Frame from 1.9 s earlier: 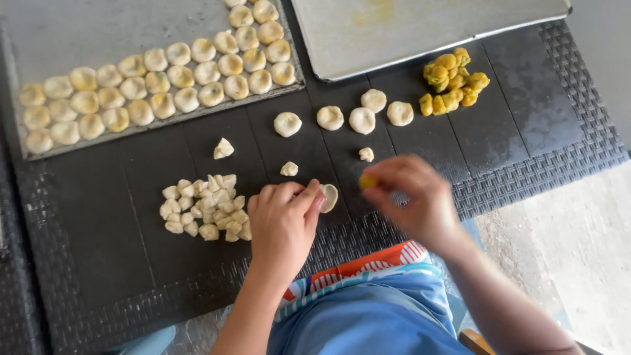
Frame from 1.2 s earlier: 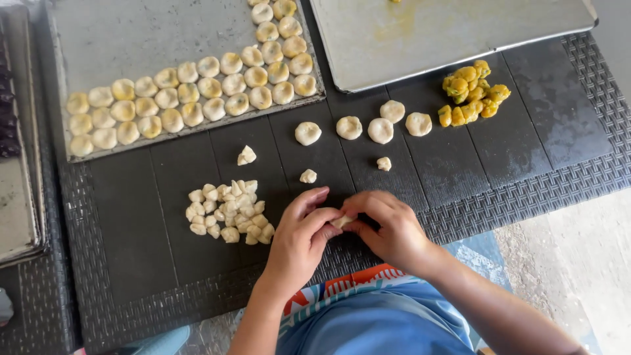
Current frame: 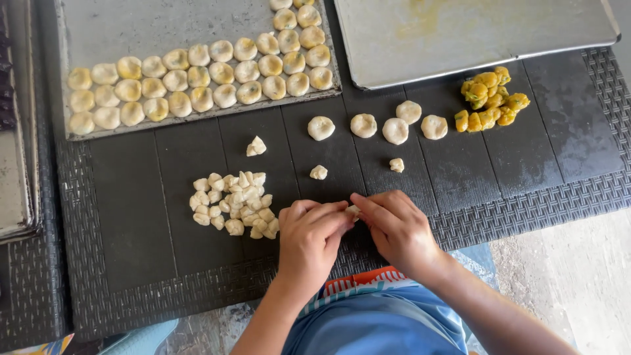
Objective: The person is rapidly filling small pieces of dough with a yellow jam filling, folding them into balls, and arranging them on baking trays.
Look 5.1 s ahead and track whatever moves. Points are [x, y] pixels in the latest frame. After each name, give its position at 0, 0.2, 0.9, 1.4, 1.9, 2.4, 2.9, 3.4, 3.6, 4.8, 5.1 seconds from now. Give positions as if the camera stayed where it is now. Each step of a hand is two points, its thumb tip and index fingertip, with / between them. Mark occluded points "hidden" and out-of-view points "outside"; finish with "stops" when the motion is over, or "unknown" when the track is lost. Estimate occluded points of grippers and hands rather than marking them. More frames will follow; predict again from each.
white dough piece: [352, 210] [352, 216] [353, 220] [440, 136] [439, 148] stops
white dough piece: [396, 165] [396, 165] [396, 165] [396, 165] [396, 165] [396, 165] [368, 208] [368, 211] [369, 207] [361, 205] [360, 202]
yellow filling piece: [461, 120] [461, 120] [461, 120] [461, 120] [461, 120] [468, 123] [417, 171] [381, 200] [368, 210] [365, 208] hidden
left hand: [350, 220]/[353, 216] [348, 212]/[350, 207] [359, 229]/[333, 205] [334, 220]/[327, 207] [350, 216]/[350, 194] [376, 243]/[367, 211] [361, 214]/[357, 203] [361, 214]/[363, 211] [369, 222]/[361, 209] [365, 213]/[355, 195] [364, 217]/[362, 209]
right hand: [371, 211]/[355, 201] [364, 211]/[356, 205] [356, 223]/[348, 196] [430, 171]/[428, 158] [361, 202]/[352, 195] [466, 140]/[461, 110] [426, 170]/[424, 164] [382, 221]/[374, 216] [367, 208]/[366, 188] [368, 220]/[360, 201] [366, 200]/[365, 189]

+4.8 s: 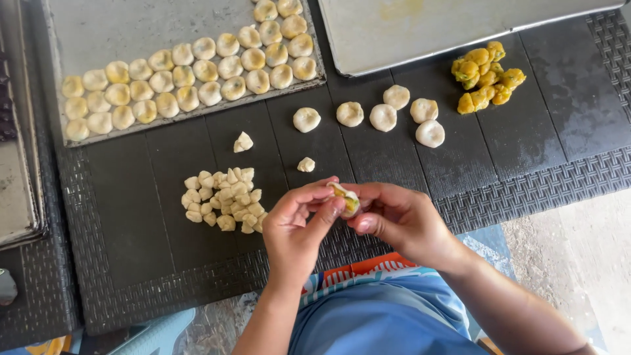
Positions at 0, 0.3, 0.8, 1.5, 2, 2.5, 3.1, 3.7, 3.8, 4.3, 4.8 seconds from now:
white dough piece: [344, 199] [347, 196] [349, 195] [348, 197] [349, 200] [355, 203] [351, 200] [390, 140] [391, 150] stops
white dough piece: [306, 165] [306, 165] [306, 165] [306, 165] [306, 165] [306, 165] [306, 165] [325, 178] [339, 186] [358, 202] [362, 205]
left hand: [348, 208]/[337, 189] [351, 211]/[348, 202] [341, 198]/[345, 185] [343, 197]/[331, 194] [344, 200]/[336, 195] [353, 216]/[341, 199] [334, 209]/[331, 195] [326, 185]/[325, 164] [339, 197]/[337, 174] [370, 245]/[356, 195] [363, 236]/[355, 203]
right hand: [352, 214]/[344, 195] [353, 194]/[351, 182] [351, 191]/[350, 176] [355, 198]/[354, 184] [345, 200]/[350, 177] [348, 210]/[345, 179] [345, 198]/[346, 180] [378, 174]/[388, 161] [360, 194]/[374, 175] [366, 233]/[366, 198] [471, 117]/[479, 104]

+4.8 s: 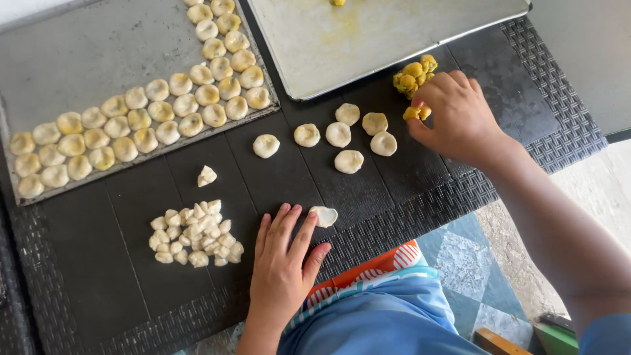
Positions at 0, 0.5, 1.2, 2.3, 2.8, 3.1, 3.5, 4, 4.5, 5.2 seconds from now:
white dough piece: [323, 216] [321, 217] [317, 230] [302, 220] [308, 223] [308, 225] [308, 221] [311, 155] [315, 163] [315, 163]
white dough piece: hidden hidden hidden hidden hidden hidden hidden hidden [297, 212] [313, 219]
yellow filling piece: [411, 114] [337, 202] hidden hidden hidden hidden hidden hidden hidden hidden
left hand: [328, 246]/[316, 215] [312, 216]/[309, 207] [309, 234]/[312, 225] [304, 229]/[303, 226] [307, 227]/[294, 206] [318, 234]/[293, 210] [241, 236]/[240, 222] [209, 229]/[211, 227] [297, 232]/[293, 210] [329, 256]/[308, 216]
right hand: [413, 120]/[417, 107] [343, 204]/[338, 191] [316, 236]/[318, 224] [311, 212]/[301, 206] [300, 221]/[296, 195] [311, 227]/[296, 205] [295, 222]/[291, 201] [313, 188]/[311, 177] [296, 224]/[291, 203] [325, 256]/[312, 220]

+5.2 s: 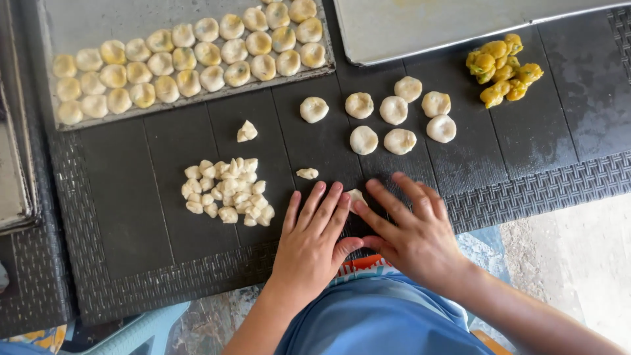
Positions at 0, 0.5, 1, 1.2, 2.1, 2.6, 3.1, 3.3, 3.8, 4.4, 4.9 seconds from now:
white dough piece: [355, 199] [361, 199] [359, 200] [357, 200] [354, 211] [350, 201] [335, 206] [337, 208] [341, 211] [344, 212] [350, 211]
yellow filling piece: [530, 73] [533, 77] [552, 104] [547, 110] [353, 213] hidden hidden hidden hidden hidden hidden
yellow filling piece: [517, 90] [517, 90] [526, 113] [507, 110] stops
left hand: [365, 240]/[350, 195] [362, 235]/[354, 200] [364, 237]/[356, 200] [361, 236]/[361, 209] [346, 215]/[349, 199] [353, 212]/[343, 196] [340, 216]/[341, 214] [342, 208]/[337, 195] [330, 218]/[314, 192] [323, 210]/[325, 200] [345, 214]/[341, 204]
right hand: [360, 239]/[354, 200] [546, 97]/[535, 58] [539, 109]/[561, 104] [525, 118]/[564, 103] [352, 214]/[355, 207] [355, 203]/[350, 196] [348, 203]/[339, 197] [355, 214]/[337, 200] [335, 208]/[333, 174] [334, 215]/[336, 181] [364, 144]/[375, 130]

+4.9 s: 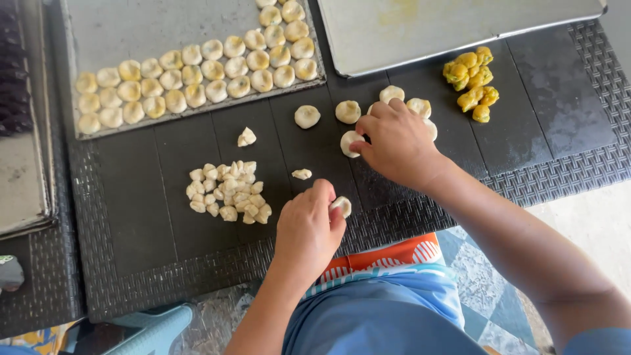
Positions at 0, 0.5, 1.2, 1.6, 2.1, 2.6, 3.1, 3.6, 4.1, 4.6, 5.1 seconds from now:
filled dough round: [307, 116] [307, 116] [310, 117] [222, 16] [224, 27] stops
filled dough round: [347, 111] [347, 111] [332, 104] [237, 3] [244, 20] stops
filled dough round: [379, 116] [379, 116] [379, 116] [379, 116] [379, 116] [379, 116] [379, 116] [379, 116] [379, 116] [374, 114] [366, 119]
white dough piece: [431, 129] [431, 129] [431, 129] [431, 129] [431, 129] [431, 129] [431, 129] [431, 129] [431, 129] [414, 131] [396, 81]
white dough piece: [352, 144] [371, 91] [344, 86] [299, 32] outside [245, 2] stops
white dough piece: [341, 206] [354, 202] [298, 108] [203, 4] outside [224, 6] stops
left hand: [337, 209]/[333, 200] [354, 209]/[345, 199] [313, 120]/[305, 104] [220, 12]/[222, 1] outside [228, 7]/outside [221, 67]/[210, 34] [233, 36]/[228, 0] [298, 73]/[297, 64] [374, 122]/[353, 113] [388, 133]/[376, 125]
right hand: [354, 147]/[364, 135] [374, 98]/[362, 85] [331, 97]/[327, 86] outside outside outside [235, 90]/[239, 39] [221, 27]/outside [401, 55]/[396, 36] [409, 139]/[428, 128] [422, 94]/[420, 90]

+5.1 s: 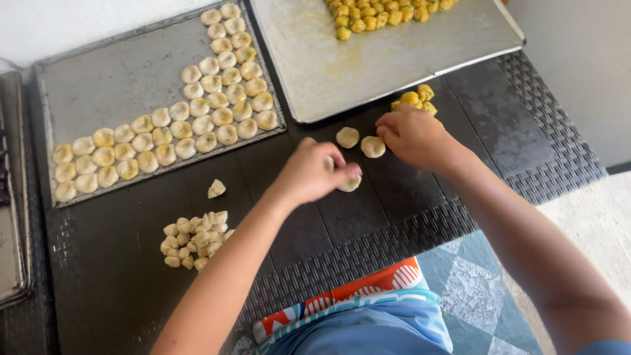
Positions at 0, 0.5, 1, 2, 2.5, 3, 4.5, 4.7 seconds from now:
filled dough round: [329, 164] [216, 100] [169, 53] [180, 46] stops
filled dough round: [347, 137] [347, 137] [347, 137] [347, 137] [348, 141] [338, 159] [184, 24] [184, 24]
filled dough round: [373, 146] [311, 104] [201, 54] stops
white dough piece: [350, 127] [316, 76] [201, 36] stops
white dough piece: [349, 181] [239, 104] [183, 61] stops
left hand: [351, 174]/[341, 167] [240, 106]/[247, 96] [187, 59]/[187, 54] [172, 49]/[180, 30] [192, 57]/[177, 36] [231, 149]/[229, 139] [311, 259]/[296, 247] [313, 245]/[299, 220]
right hand: [380, 133]/[379, 128] [299, 92]/[307, 102] [199, 54]/[197, 48] [199, 21]/[189, 16] [352, 135]/[351, 118] [338, 156]/[333, 152] [319, 250]/[314, 238] [334, 229]/[325, 212]

